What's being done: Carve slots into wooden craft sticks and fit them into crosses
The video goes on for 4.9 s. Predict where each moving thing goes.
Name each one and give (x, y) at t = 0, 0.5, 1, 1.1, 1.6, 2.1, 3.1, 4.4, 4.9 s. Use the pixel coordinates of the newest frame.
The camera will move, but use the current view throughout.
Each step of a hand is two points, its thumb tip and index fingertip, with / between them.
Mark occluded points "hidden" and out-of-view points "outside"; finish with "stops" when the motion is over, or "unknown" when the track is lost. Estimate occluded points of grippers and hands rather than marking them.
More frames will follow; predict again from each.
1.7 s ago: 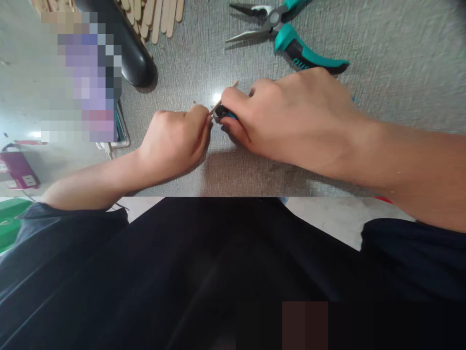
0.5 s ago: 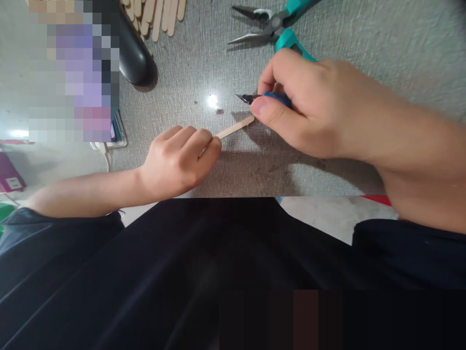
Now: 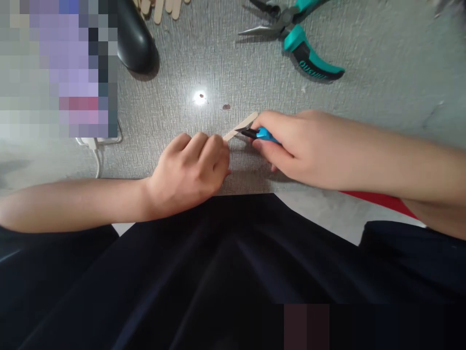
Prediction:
wooden craft stick: (233, 134) (234, 132) (236, 132) (236, 132) (238, 131) (233, 135) (233, 132) (232, 133) (230, 86)
blue utility knife: (271, 120) (262, 139) (258, 138) (256, 137) (253, 133) (254, 138) (256, 148) (246, 140) (251, 116)
left hand: (225, 165)/(217, 156) (222, 160)/(216, 159) (225, 165)/(219, 159) (225, 169)/(221, 161) (231, 183)/(238, 154) (229, 174)/(232, 152) (229, 173)/(232, 155) (234, 176)/(225, 174) (223, 117)/(222, 129)

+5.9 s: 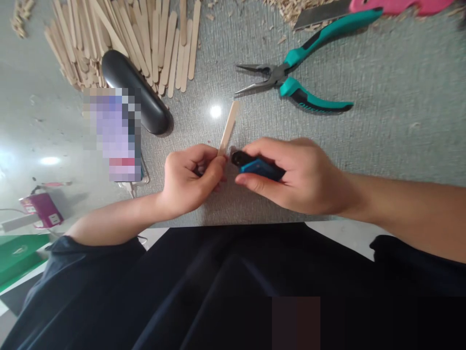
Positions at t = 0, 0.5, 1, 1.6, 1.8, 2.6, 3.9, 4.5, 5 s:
wooden craft stick: (226, 137) (231, 142) (231, 141) (233, 144) (237, 145) (240, 159) (240, 145) (237, 140) (239, 137)
blue utility knife: (268, 171) (269, 172) (269, 170) (269, 170) (272, 169) (274, 176) (273, 166) (273, 162) (275, 154)
left hand: (228, 157)/(222, 171) (236, 159)/(229, 174) (234, 162)/(227, 174) (229, 161)/(230, 174) (228, 163)/(232, 172) (223, 164)/(220, 182) (224, 155)/(226, 172) (233, 154)/(233, 166) (232, 151)/(232, 166)
right hand: (233, 176)/(236, 171) (229, 182)/(240, 181) (229, 180)/(242, 176) (232, 180)/(240, 182) (233, 181)/(243, 182) (246, 187)/(252, 188) (238, 176)/(257, 180) (243, 169)/(246, 170) (246, 157)/(248, 156)

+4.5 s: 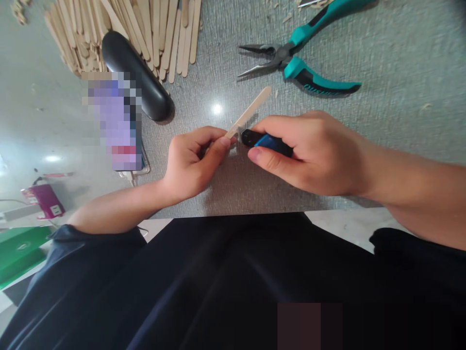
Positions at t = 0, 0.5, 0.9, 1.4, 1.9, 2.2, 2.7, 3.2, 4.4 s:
blue utility knife: (276, 146) (278, 139) (277, 143) (272, 143) (270, 149) (269, 150) (267, 150) (287, 114) (270, 142)
right hand: (245, 154)/(249, 156) (248, 143)/(250, 144) (250, 144)/(247, 141) (245, 149)/(243, 143) (246, 153)/(241, 148) (245, 154)/(237, 146) (241, 155)/(243, 151) (254, 126)/(257, 122) (243, 147)/(244, 137)

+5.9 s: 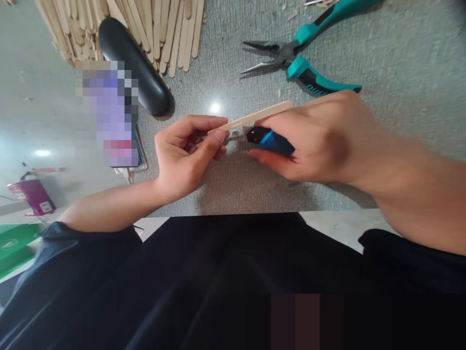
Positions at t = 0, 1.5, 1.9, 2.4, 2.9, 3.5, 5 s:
wooden craft stick: (246, 120) (210, 102) (203, 115) (200, 129) (203, 131) (215, 149) (217, 158)
blue utility knife: (277, 143) (281, 99) stops
teal needle-nose pliers: (295, 52) (321, 50) (277, 116) (275, 118) (276, 123) (284, 126) (284, 146)
left hand: (233, 124)/(224, 125) (216, 117)/(206, 133) (212, 131)/(213, 146) (213, 142)/(213, 157) (222, 147)/(215, 151) (214, 129)/(201, 135) (240, 139)/(197, 137)
right hand: (248, 149)/(252, 135) (300, 77)/(299, 43) (262, 128)/(260, 116) (268, 123)/(265, 99) (271, 131)/(257, 122) (280, 138)/(259, 129) (281, 157)/(262, 151)

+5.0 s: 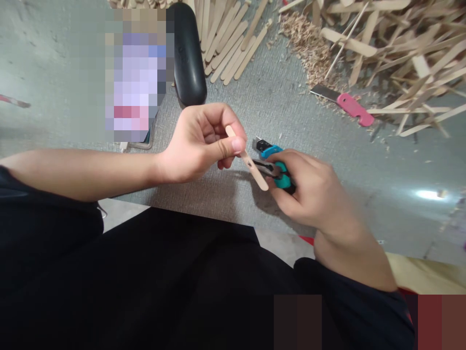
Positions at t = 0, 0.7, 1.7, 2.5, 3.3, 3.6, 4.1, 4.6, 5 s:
wooden craft stick: (248, 160) (259, 132) (251, 115) (256, 145) (265, 159) (274, 165) (262, 173) (262, 159) (255, 165)
teal needle-nose pliers: (278, 172) (298, 148) (302, 163) (285, 158) (295, 153) (297, 160) (274, 171) (280, 163) (276, 162)
left hand: (280, 152)/(232, 137) (270, 137)/(235, 146) (250, 116)/(225, 135) (251, 137)/(228, 150) (274, 163)/(237, 163) (277, 193)/(242, 180) (265, 213)/(237, 189) (270, 205)/(243, 178) (267, 208)/(241, 182)
right hand: (270, 180)/(261, 171) (281, 156)/(284, 150) (257, 175)/(285, 155) (271, 160)/(267, 150) (278, 159)/(281, 133) (274, 164)/(287, 137) (255, 181)/(252, 168) (255, 173)/(260, 154) (259, 168)/(265, 147)

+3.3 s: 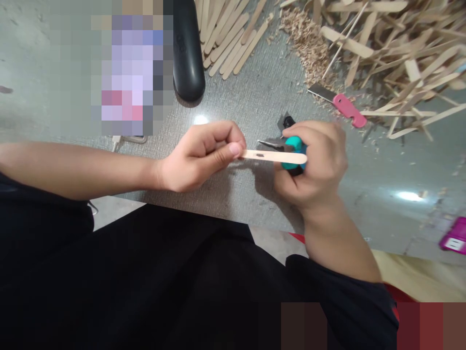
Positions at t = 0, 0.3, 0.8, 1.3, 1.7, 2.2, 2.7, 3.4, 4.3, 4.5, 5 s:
wooden craft stick: (263, 155) (272, 161) (260, 169) (260, 155) (253, 162) (244, 159) (256, 157) (252, 154) (270, 128) (265, 119) (262, 116)
teal needle-nose pliers: (291, 151) (294, 158) (270, 169) (276, 161) (273, 159) (269, 161) (274, 161) (276, 168) (287, 153) (287, 149) (285, 148)
left hand: (273, 158)/(234, 159) (275, 189)/(239, 176) (261, 210)/(234, 186) (267, 201)/(240, 175) (263, 205)/(237, 179) (277, 195)/(240, 183) (258, 129)/(227, 142) (267, 130)/(225, 143) (267, 151)/(229, 160) (268, 150)/(229, 158) (269, 147)/(226, 157)
right hand: (274, 157)/(278, 131) (270, 162)/(284, 135) (252, 178)/(249, 165) (252, 170)/(257, 151) (256, 166)/(263, 145) (249, 163)/(260, 150) (261, 167)/(255, 157) (263, 173)/(263, 169) (265, 154)/(270, 148) (266, 152)/(272, 144) (266, 152)/(274, 140)

